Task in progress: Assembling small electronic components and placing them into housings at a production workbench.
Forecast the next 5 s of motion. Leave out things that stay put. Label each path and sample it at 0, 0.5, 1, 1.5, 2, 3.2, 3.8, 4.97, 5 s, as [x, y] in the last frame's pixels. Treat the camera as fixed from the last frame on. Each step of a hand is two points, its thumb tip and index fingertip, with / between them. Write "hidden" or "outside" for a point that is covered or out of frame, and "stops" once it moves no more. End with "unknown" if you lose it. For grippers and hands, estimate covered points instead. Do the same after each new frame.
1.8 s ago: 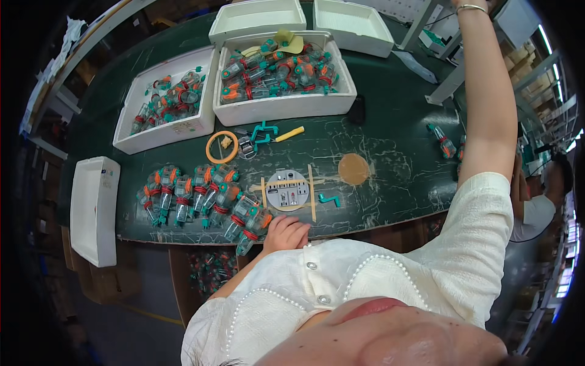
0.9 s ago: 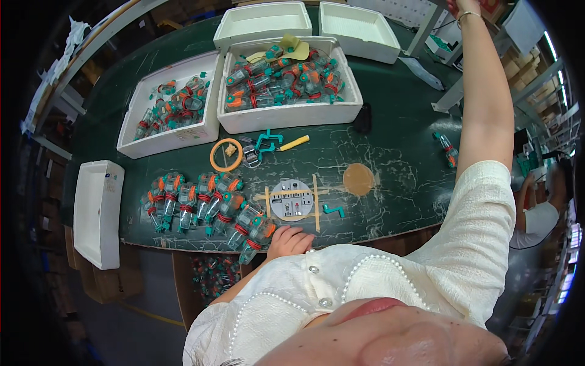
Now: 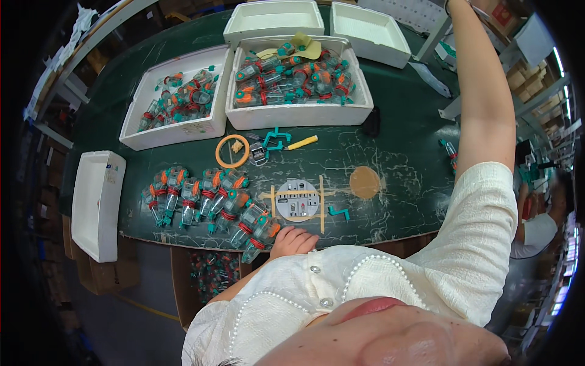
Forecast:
black pen: hidden hidden hidden [424, 205] [409, 180] [321, 164] stops
clear toy generator with red wire: [451, 154] [451, 154] [451, 154] [451, 154] [451, 154] [430, 147] [295, 206] [278, 209] [281, 208]
left hand: [313, 247]/[316, 235] [310, 250]/[314, 237] [310, 251]/[313, 238] [309, 242]/[312, 236] [309, 241]/[312, 235] [313, 243]/[316, 233] [311, 193]/[309, 182] [295, 213]/[280, 191] [297, 215]/[281, 192]
right hand: outside outside outside [422, 192]/[424, 193] [400, 180]/[400, 172] [425, 156]/[434, 144] [327, 230]/[318, 219] [308, 215]/[307, 207] [309, 215]/[308, 207]

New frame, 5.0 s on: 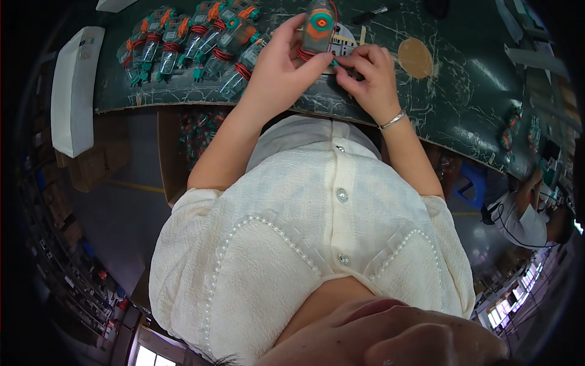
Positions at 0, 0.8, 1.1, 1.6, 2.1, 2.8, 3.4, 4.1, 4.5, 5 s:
teal crank handle: hidden [384, 62] [374, 61] [388, 70] [373, 50] [369, 55] [279, 6] [321, 32] [378, 113] [395, 138]
clear toy generator with red wire: [317, 32] [332, 52] [339, 60] [345, 65] [335, 41] [332, 36] [312, 18] [356, 69] [361, 71] [237, 24]
left hand: [330, 59]/[313, 24] [341, 82]/[326, 40] [345, 88]/[328, 45] [343, 92]/[332, 44] [336, 64]/[315, 19] [326, 64]/[311, 21] [331, 36]/[329, 5] [328, 78]/[384, 81] [348, 93]/[344, 52] [257, 45]/[228, 17]
right hand: [340, 69]/[342, 59] [382, 67]/[376, 62] [374, 69]/[372, 68] [372, 74]/[377, 62] [368, 69]/[375, 61] [376, 65]/[380, 53] [339, 87]/[349, 57] [385, 82]/[374, 71] [384, 85]/[378, 89] [402, 117]/[392, 118]

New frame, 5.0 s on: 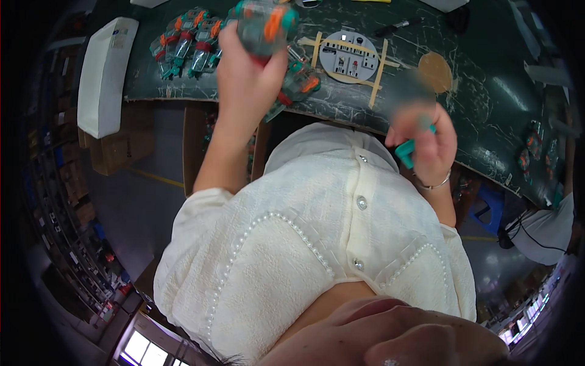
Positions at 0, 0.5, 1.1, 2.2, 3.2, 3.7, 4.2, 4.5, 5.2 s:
teal crank handle: [409, 148] [418, 104] [425, 111] [416, 105] stops
clear toy generator with red wire: [263, 32] [293, 139] hidden hidden hidden hidden hidden hidden hidden
clear toy generator with red wire: [294, 89] [293, 111] hidden hidden hidden hidden hidden hidden hidden
pair of clear toy generators: [271, 61] [271, 61] [271, 61] [224, 153] hidden hidden hidden hidden hidden
pair of clear toy generators: [235, 36] [235, 36] [235, 36] [235, 36] [152, 133] hidden hidden hidden hidden
pair of clear toy generators: [195, 42] [195, 42] [195, 42] [195, 42] [195, 42] [195, 42] [198, 40] [152, 130] hidden
left hand: [282, 53]/[255, 25] [284, 135]/[284, 117] [193, 125]/[187, 134] [220, 142]/[230, 143] [164, 123]/[161, 129] [173, 86]/[158, 84] [209, 59]/[192, 48] [160, 123]/[162, 123] [176, 49]/[165, 60]
right hand: [417, 128]/[407, 130] [430, 87]/[422, 91] [437, 95]/[431, 98] [416, 97]/[419, 100] [418, 97]/[420, 101] unknown

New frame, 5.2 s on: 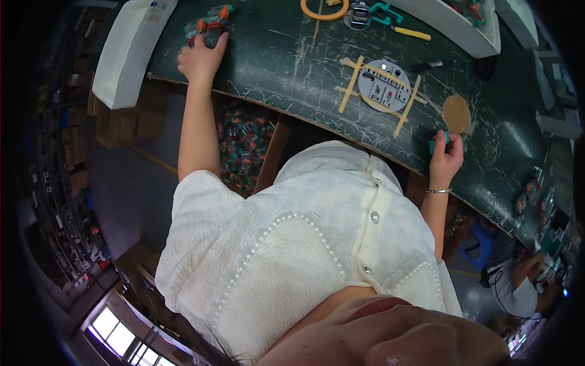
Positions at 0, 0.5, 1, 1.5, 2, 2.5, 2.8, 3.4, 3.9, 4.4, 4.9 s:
teal crank handle: [437, 143] [435, 141] [434, 139] [446, 135] [510, 199] hidden hidden hidden hidden hidden hidden
pair of clear toy generators: [207, 27] [191, 118] hidden hidden hidden hidden hidden hidden hidden hidden hidden
clear toy generator with red wire: [521, 205] [521, 205] [521, 205] [521, 205] [521, 205] [521, 208] [516, 176] [529, 172] [529, 172] [479, 115] [465, 105]
clear toy generator with red wire: hidden hidden hidden hidden [534, 187] [534, 187] [534, 187] [530, 183] [503, 153] [488, 137] [468, 139]
clear toy generator with red wire: hidden hidden hidden hidden [537, 195] [537, 195] [537, 195] [536, 185] [507, 158] [490, 151] [485, 136]
left hand: [219, 34]/[203, 41] [193, 121]/[199, 116] [243, 23]/[222, 8] [366, 36]/[357, 2] [359, 110]/[355, 77] [358, 109]/[361, 83] [356, 109]/[360, 84] [353, 109]/[361, 89] [358, 107]/[366, 90] [359, 110]/[365, 91] [389, 131]/[404, 116]
right hand: [439, 133]/[440, 137] [436, 133]/[438, 137] [439, 132]/[441, 129] [443, 134]/[447, 126] [510, 190]/[517, 190] [518, 213]/[526, 213] [509, 183]/[517, 175] [534, 179]/[535, 189] [495, 156]/[506, 156] [446, 137]/[468, 129] [451, 147]/[473, 145]

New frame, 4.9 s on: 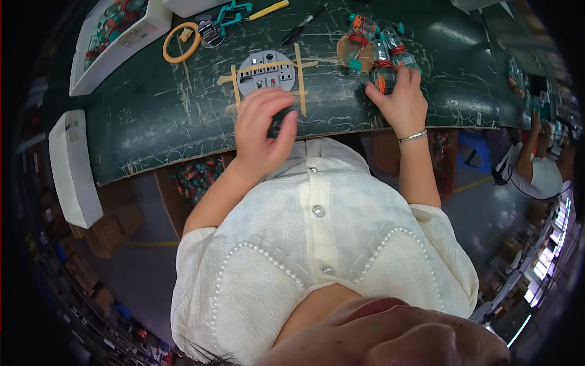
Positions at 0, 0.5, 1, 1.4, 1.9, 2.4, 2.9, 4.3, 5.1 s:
teal crank handle: hidden hidden [307, 107] [323, 109] [312, 126] [300, 80] [300, 95] [305, 107] [285, 88]
clear toy generator with red wire: [382, 68] [336, 118] [232, 67] [241, 76] [244, 79] [218, 83] [230, 83] [275, 97] [248, 89]
left hand: [288, 117]/[287, 97] [312, 97]/[314, 76] [262, 69]/[269, 60] [262, 95]/[261, 71] [258, 100]/[266, 77] [237, 88]/[230, 65] [249, 100]/[227, 72] [282, 122]/[258, 70] [269, 112]/[232, 70]
right hand: [374, 86]/[396, 69] [353, 122]/[342, 84] [290, 113]/[284, 109] [311, 122]/[305, 123] [298, 144]/[291, 140] [283, 87]/[282, 75] [287, 95]/[282, 82] [295, 111]/[289, 46] [306, 99]/[305, 85]

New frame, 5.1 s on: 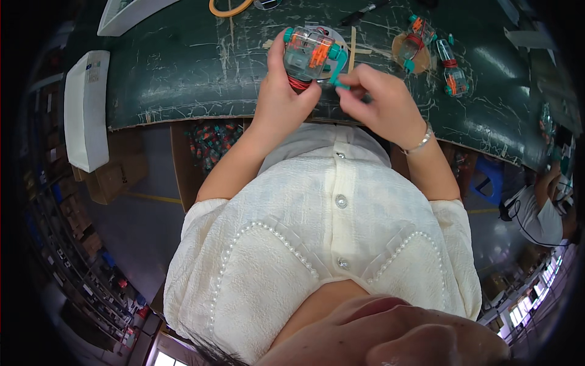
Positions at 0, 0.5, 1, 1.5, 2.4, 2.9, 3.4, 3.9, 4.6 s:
teal crank handle: [339, 68] [362, 40] [354, 53] [368, 65] [401, 57] [386, 77] [362, 109] [359, 112] [355, 117]
clear toy generator with red wire: [416, 39] [416, 39] [416, 39] [416, 39] [417, 39] [357, 88] [296, 54] [287, 47] [299, 48]
clear toy generator with red wire: [308, 57] [315, 54] [311, 46] [328, 62] [176, 65] stops
left hand: [314, 87]/[288, 35] [314, 85]/[287, 36] [318, 75]/[290, 22] [334, 92]/[311, 35] [215, 56]/[190, 41] [351, 102]/[363, 89] [336, 78]/[332, 56] [309, 79]/[321, 48] [322, 74]/[325, 49]
right hand: [358, 84]/[361, 70] [358, 74]/[360, 61] [347, 72]/[354, 50] [359, 83]/[356, 66] [402, 49]/[425, 38] [383, 113]/[376, 78] [341, 112]/[337, 92] [337, 133]/[327, 128] [336, 130]/[327, 122]

